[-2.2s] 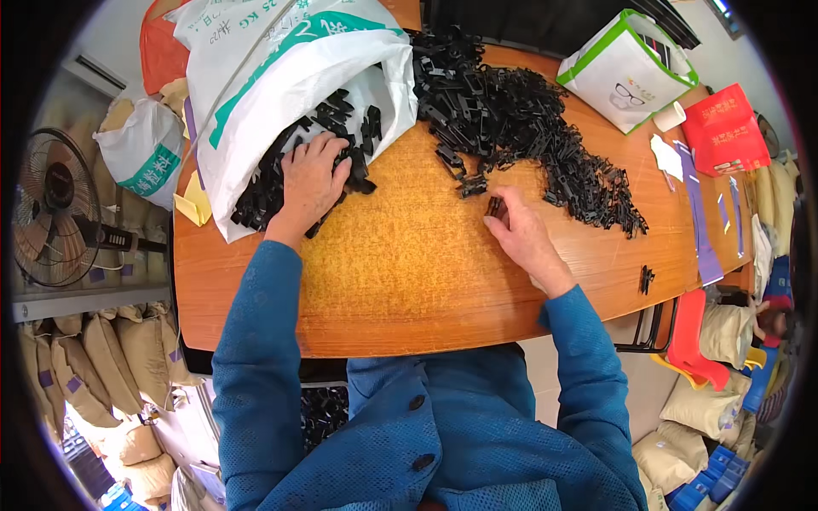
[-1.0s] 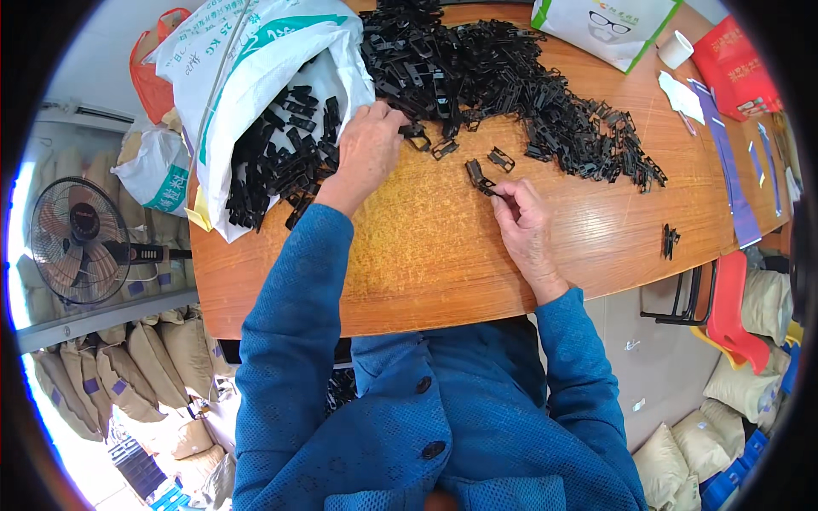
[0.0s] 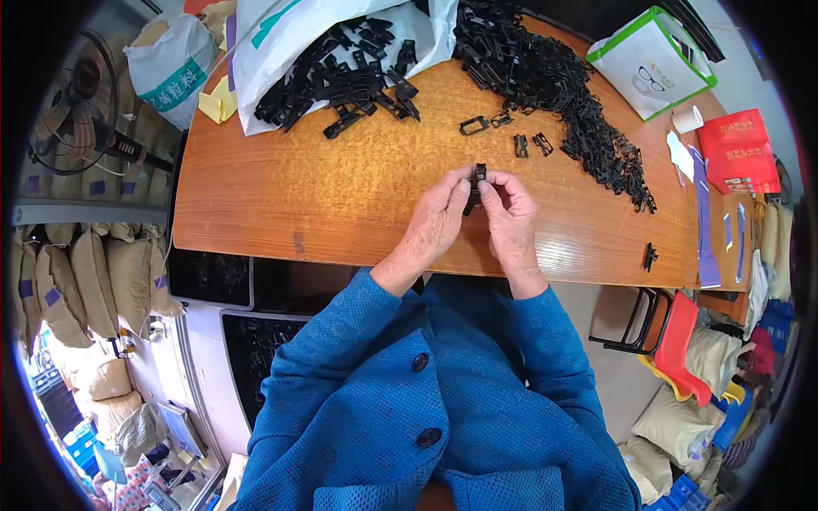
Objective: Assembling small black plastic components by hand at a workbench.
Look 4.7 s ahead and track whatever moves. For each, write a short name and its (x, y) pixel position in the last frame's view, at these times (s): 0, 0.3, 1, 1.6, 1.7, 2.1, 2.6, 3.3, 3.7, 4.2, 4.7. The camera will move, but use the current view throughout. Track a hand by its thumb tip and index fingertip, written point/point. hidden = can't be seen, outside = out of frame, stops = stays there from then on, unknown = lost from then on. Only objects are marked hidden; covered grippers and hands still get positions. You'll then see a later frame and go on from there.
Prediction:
black plastic clip: (477, 183) (469, 182) (464, 169) (471, 176) (465, 184) (439, 202) (440, 226) (457, 216) (453, 201) (454, 199) (436, 188)
black plastic clip: (474, 125) (474, 125) (474, 125) (474, 125) (474, 125) (474, 125) (474, 125) (474, 125) (474, 125) (474, 125) (484, 141)
black plastic lever: (341, 125) (341, 125) (341, 125) (341, 125) (340, 127) (405, 179) (425, 205) hidden hidden hidden hidden
left hand: (468, 186)/(471, 164) (466, 192)/(470, 173) (467, 186)/(471, 160) (398, 151)/(394, 134) (333, 132)/(327, 117) (386, 171)/(399, 174) (412, 193)/(424, 199) (447, 211)/(445, 212) (461, 216)/(455, 214) (455, 217)/(442, 213) (473, 144)/(470, 128)
right hand: (480, 186)/(479, 178) (483, 186)/(483, 178) (475, 186)/(474, 180) (476, 194)/(477, 177) (469, 201)/(470, 184) (451, 209)/(447, 193) (450, 226)/(446, 212) (461, 221)/(460, 210) (468, 221)/(463, 207) (487, 203)/(489, 191) (505, 154)/(513, 150)

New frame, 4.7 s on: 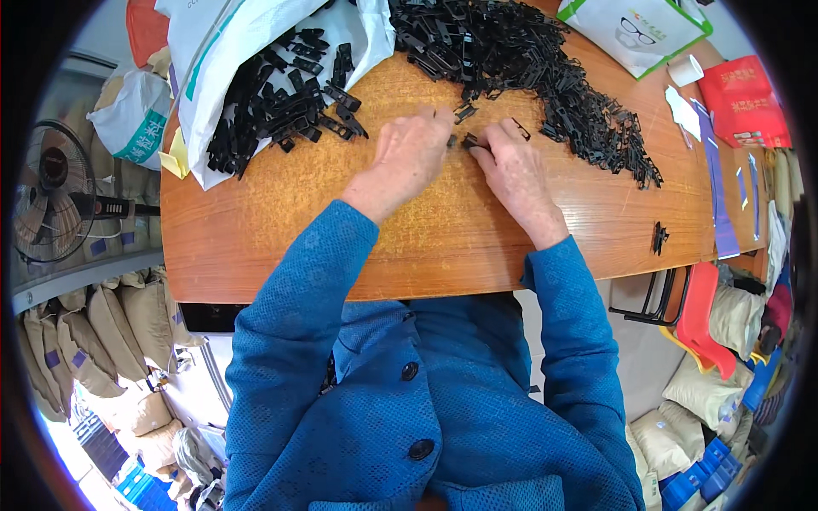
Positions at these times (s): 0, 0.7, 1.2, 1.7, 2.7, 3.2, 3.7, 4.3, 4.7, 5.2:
black plastic clip: (396, 214) (369, 199) stops
black plastic clip: (450, 139) (440, 165) (455, 177) (442, 168) (425, 205) (431, 221) (438, 219) (443, 207) (415, 197) (415, 197)
black plastic lever: hidden hidden hidden hidden (396, 175) (414, 200) hidden hidden hidden hidden
small black plastic insert: (474, 142) (464, 171) hidden hidden hidden hidden hidden hidden hidden hidden
small black plastic insert: (520, 129) (520, 129) (520, 129) (520, 129) (520, 129) (520, 129) (520, 129) (520, 129) (515, 131) (499, 145)
left hand: (440, 143)/(433, 125) (451, 181)/(444, 153) (453, 187)/(450, 162) (447, 175)/(443, 156) (390, 195)/(389, 149) (416, 227)/(415, 174) (427, 230)/(425, 196) (457, 212)/(451, 176) (379, 142)/(374, 127) (432, 135)/(425, 118)
right hand: (478, 148)/(486, 142) (466, 182)/(470, 161) (469, 185)/(467, 174) (459, 181)/(454, 165) (442, 199)/(435, 191) (449, 214)/(443, 208) (452, 225)/(452, 219) (464, 210)/(464, 201) (514, 155)/(519, 139) (507, 157)/(507, 151)

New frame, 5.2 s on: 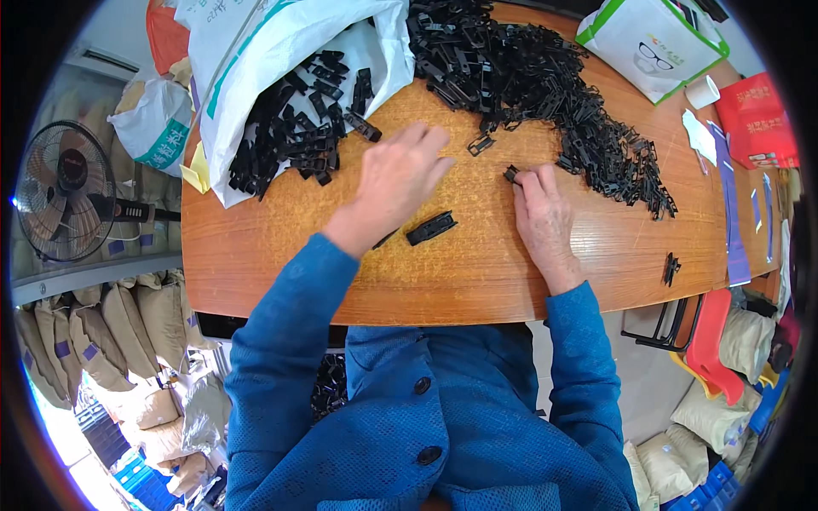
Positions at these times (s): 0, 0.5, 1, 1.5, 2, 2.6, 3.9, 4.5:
black plastic clip: hidden (442, 139) (438, 191) (455, 223) (460, 227) (461, 221) (471, 266) (382, 205)
black plastic lever: hidden hidden hidden (384, 188) (384, 188) (404, 182) hidden hidden
small black plastic insert: (513, 175) (510, 170) (471, 196) hidden hidden hidden hidden hidden
left hand: (447, 166)/(439, 149) (445, 151)/(454, 119) (421, 177)/(433, 170) (455, 236)/(459, 210) (463, 234)/(463, 220) (394, 196)/(399, 180) (483, 269)/(475, 237) (398, 242)/(404, 234)
right hand: (520, 187)/(521, 181) (518, 183)/(520, 179) (488, 206)/(488, 200) (475, 236)/(472, 231) (473, 246)/(466, 228) (464, 230)/(459, 209) (493, 268)/(490, 249) (465, 192)/(470, 172)

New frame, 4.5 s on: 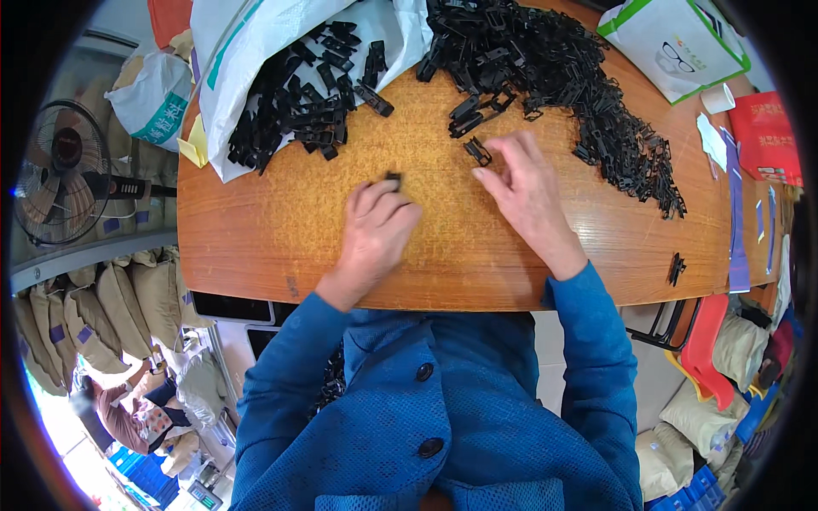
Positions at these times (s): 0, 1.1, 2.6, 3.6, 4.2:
black plastic clip: (394, 181) (277, 203) stops
black plastic clip: hidden (482, 207) (482, 197) (459, 239) (458, 205)
small black plastic insert: (478, 152) (488, 196) hidden hidden hidden
left hand: (409, 221)/(416, 213) (467, 212)/(471, 189) (378, 107)/(379, 96) (462, 229)/(468, 206) (478, 206)/(475, 170)
right hand: (483, 174)/(490, 155) (507, 207)/(509, 203) (489, 200)/(488, 186) (479, 240)/(475, 229) (484, 207)/(483, 201)

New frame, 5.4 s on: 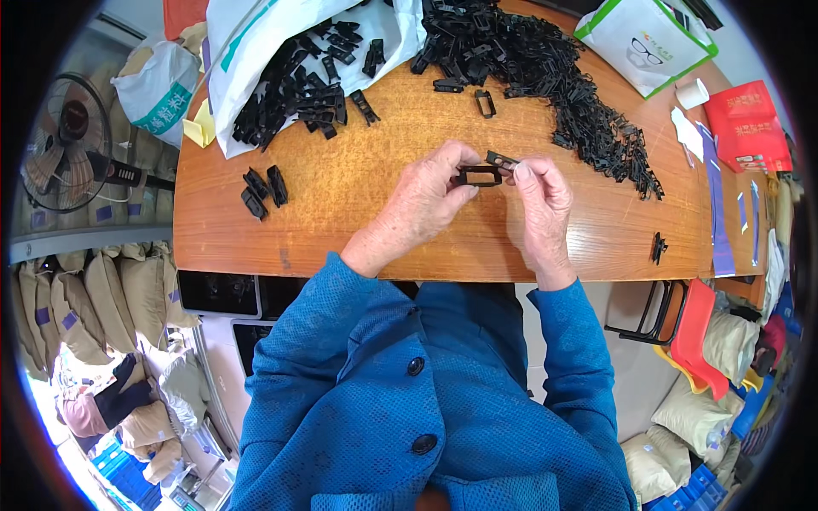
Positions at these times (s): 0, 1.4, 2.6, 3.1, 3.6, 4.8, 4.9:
black plastic clip: (478, 176) (466, 169) (463, 199) (451, 185) hidden hidden hidden
left hand: (469, 189)/(471, 164) (360, 109)/(376, 96) (463, 197)/(464, 184) (471, 189)/(464, 150) (468, 115)/(488, 102) (405, 194)/(404, 171) (405, 194)/(404, 170)
right hand: (515, 172)/(512, 167) (469, 178)/(468, 163) (470, 205)/(465, 196) (475, 185)/(472, 177) (533, 101)/(521, 83) (476, 158)/(465, 148) (476, 158)/(465, 149)

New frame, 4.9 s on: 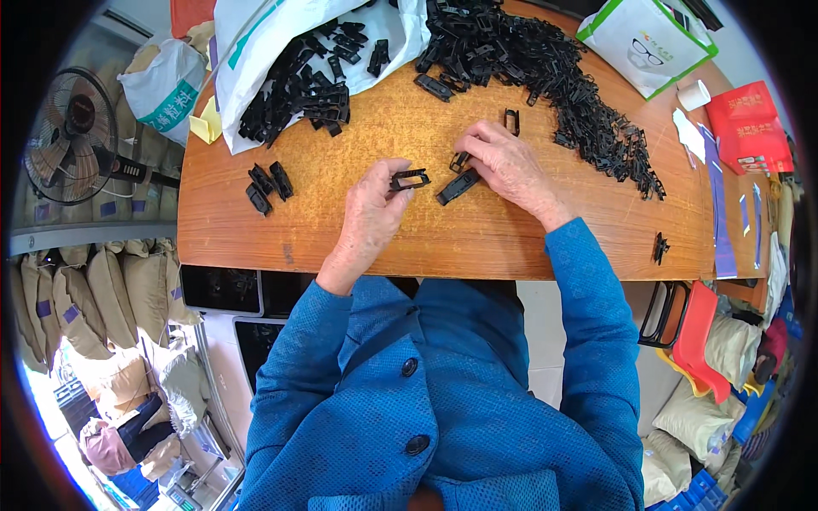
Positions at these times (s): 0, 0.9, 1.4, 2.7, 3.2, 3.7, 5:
black plastic clip: (409, 179) (407, 185) (414, 194) (419, 188) (423, 211) (424, 212) (383, 130)
black plastic frame: (511, 121) (511, 121) (511, 121) (511, 121) (511, 121) (511, 121) (493, 132)
black plastic lever: hidden hidden hidden (379, 164) (408, 198) hidden hidden
small black plastic insert: (459, 161) (451, 137) hidden hidden hidden hidden hidden
left hand: (407, 192)/(407, 168) (405, 199)/(399, 166) (417, 205)/(407, 168) (373, 168)/(372, 136) (409, 216)/(413, 181) (440, 219)/(436, 185) (475, 136)/(482, 127)
right hand: (478, 158)/(467, 148) (462, 143)/(456, 130) (440, 197)/(432, 187) (433, 186)/(425, 176) (440, 210)/(433, 202) (445, 218)/(444, 203) (566, 141)/(563, 129)

